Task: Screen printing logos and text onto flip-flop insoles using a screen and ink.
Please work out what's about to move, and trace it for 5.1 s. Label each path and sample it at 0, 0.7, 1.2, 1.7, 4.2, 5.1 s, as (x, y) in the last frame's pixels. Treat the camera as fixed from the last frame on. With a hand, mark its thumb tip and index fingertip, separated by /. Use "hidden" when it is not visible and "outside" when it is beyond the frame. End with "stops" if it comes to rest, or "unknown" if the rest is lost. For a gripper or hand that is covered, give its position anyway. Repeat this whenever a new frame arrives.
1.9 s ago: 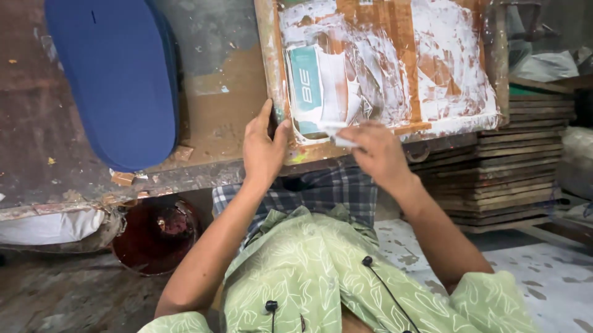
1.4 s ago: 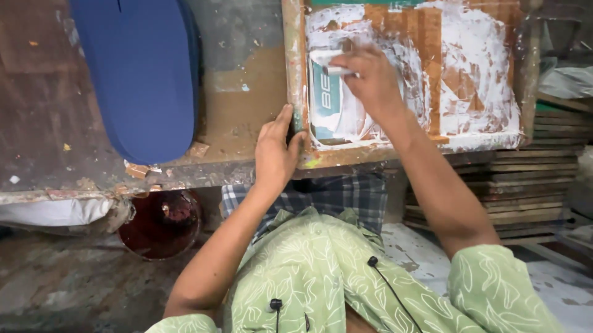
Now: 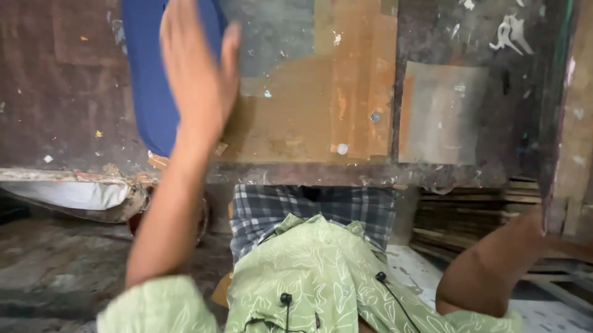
wooden printing screen: hidden hidden (474, 92) (428, 85) hidden (428, 79)
small ink-covered squeegee: hidden hidden (457, 120) (359, 93) hidden (355, 81)
blue insole: (158, 65) (365, 42) (365, 48) hidden hidden hidden
blue insole: hidden (182, 58) (182, 58) (182, 58) (352, 54) hidden
left hand: (236, 63)/(180, 23) (367, 112)/(386, 91) (377, 134)/(378, 93) (321, 139)/(309, 108) (358, 133)/(379, 114) (317, 131)/(309, 102)

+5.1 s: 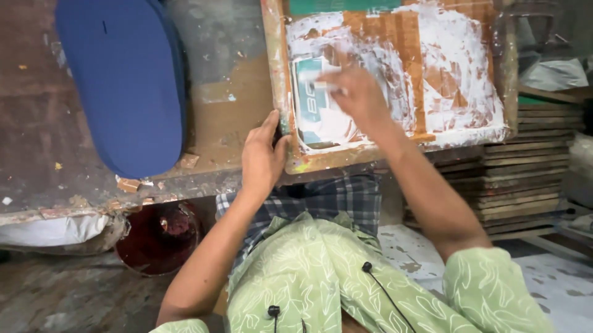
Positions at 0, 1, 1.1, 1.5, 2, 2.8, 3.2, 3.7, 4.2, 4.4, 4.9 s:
wooden printing screen: (389, 69) (482, 51) (532, 87) (490, 70) (544, 35) (523, 123) (417, 75) (367, 72) (372, 72) stops
small ink-covered squeegee: (317, 81) (522, 110) outside (563, 135) (572, 99) (589, 110) (414, 120) (342, 101) (317, 123) (319, 139) (304, 68)
blue insole: hidden (306, 76) (327, 71) outside hidden hidden hidden hidden hidden hidden hidden
blue insole: (120, 81) (120, 81) (120, 81) (120, 81) (120, 81) (307, 64) (289, 53) hidden hidden hidden hidden
left hand: (287, 139)/(273, 111) (290, 88)/(278, 79) (303, 90)/(297, 81) outside (186, 164)/(181, 149) (322, 145)/(338, 121) (315, 146)/(308, 104) (275, 129)/(264, 113) (278, 131)/(262, 114) (277, 135)/(260, 115) (276, 148)/(258, 117)
right hand: (330, 98)/(322, 85) (526, 159)/(548, 143) (584, 174)/outside (581, 175)/outside (581, 149)/outside (587, 151)/(571, 123) (418, 147)/(419, 122) (374, 106)/(354, 99) (319, 132)/(320, 114) (334, 161)/(315, 145) (311, 79)/(297, 67)

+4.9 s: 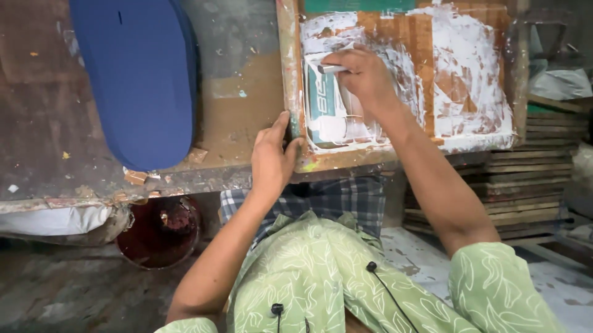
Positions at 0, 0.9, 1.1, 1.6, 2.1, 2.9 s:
wooden printing screen: (403, 69) (497, 91) (517, 101) (533, 89) (542, 112) (425, 64)
small ink-covered squeegee: (332, 67) (562, 117) (588, 137) (581, 95) outside (379, 134)
blue insole: hidden (319, 59) (321, 47) hidden hidden hidden
blue insole: (134, 76) (134, 76) (134, 76) (139, 71) (302, 32) (299, 25)
left hand: (299, 143)/(284, 113) (298, 74)/(290, 71) (288, 56)/(286, 50) (210, 121)/(152, 89) (339, 111)/(346, 87) (323, 120)/(310, 92)
right hand: (337, 77)/(325, 65) (562, 159)/(583, 146) (580, 173)/(577, 150) (574, 149)/(569, 136) outside (394, 149)/(382, 129)

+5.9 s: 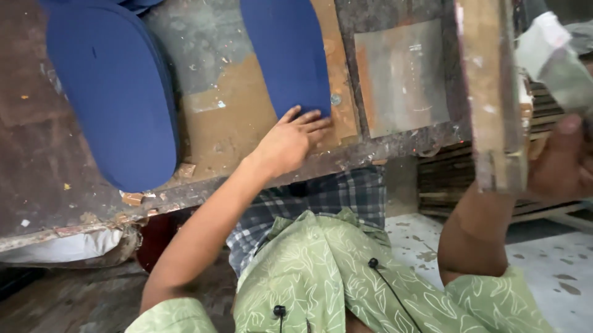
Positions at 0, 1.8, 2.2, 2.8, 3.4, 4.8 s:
wooden printing screen: hidden (458, 48) (494, 53) (488, 81) (449, 64) (410, 53)
small ink-covered squeegee: hidden (528, 79) (528, 67) (557, 67) (482, 59) (419, 76)
blue insole: (111, 95) (111, 95) (111, 95) (259, 59) (281, 45) (281, 45)
left hand: (310, 143)/(328, 120) (261, 66)/(255, 59) (80, 43)/(28, 24) (311, 124)/(302, 95) (322, 140)/(329, 115) (278, 96)/(272, 63)

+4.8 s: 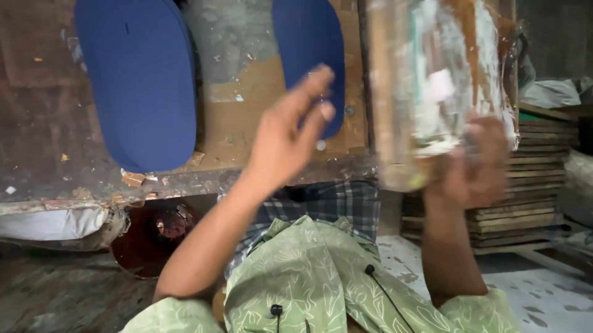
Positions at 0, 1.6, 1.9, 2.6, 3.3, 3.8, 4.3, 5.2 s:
wooden printing screen: (443, 79) hidden (518, 114) (391, 69) (388, 69) (498, 82) (521, 90) (519, 116)
small ink-covered squeegee: (449, 100) hidden (581, 99) (329, 106) (340, 145) (561, 106) (576, 107) (582, 108)
blue insole: (136, 79) (318, 37) (323, 60) (296, 49) (267, 37) (309, 58) (265, 36) outside
blue insole: hidden (132, 83) (132, 83) (132, 83) (132, 83) (132, 83) (132, 83) (317, 60)
left hand: (316, 103)/(313, 72) (333, 107)/(349, 85) (334, 163)/(350, 139) (291, 139)/(277, 112) (296, 141)/(289, 110) (290, 75)/(282, 66) unknown

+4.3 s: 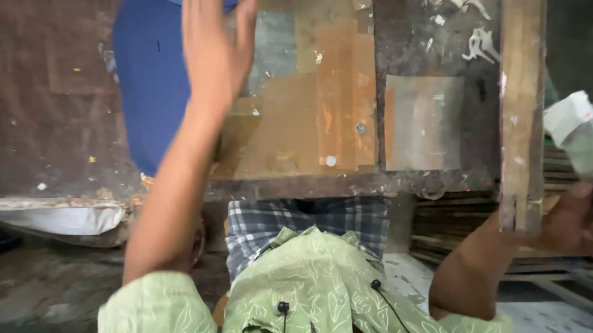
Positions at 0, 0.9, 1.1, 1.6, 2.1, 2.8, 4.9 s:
wooden printing screen: (522, 111) (521, 136) (518, 128) (497, 110) (401, 86) (397, 90) hidden
small ink-covered squeegee: (574, 130) (583, 131) (580, 123) (547, 114) (359, 76) (337, 140) hidden
blue insole: (283, 50) (196, 2) (196, 2) (196, 2) hidden hidden hidden
blue insole: (156, 85) (330, 75) (328, 84) (330, 75) (287, 43) hidden hidden
right hand: (572, 177)/(563, 161) (585, 170)/(563, 139) (591, 160)/(578, 132) (547, 146)/(561, 134) (374, 90)/(362, 77) (341, 149)/(337, 133) unknown

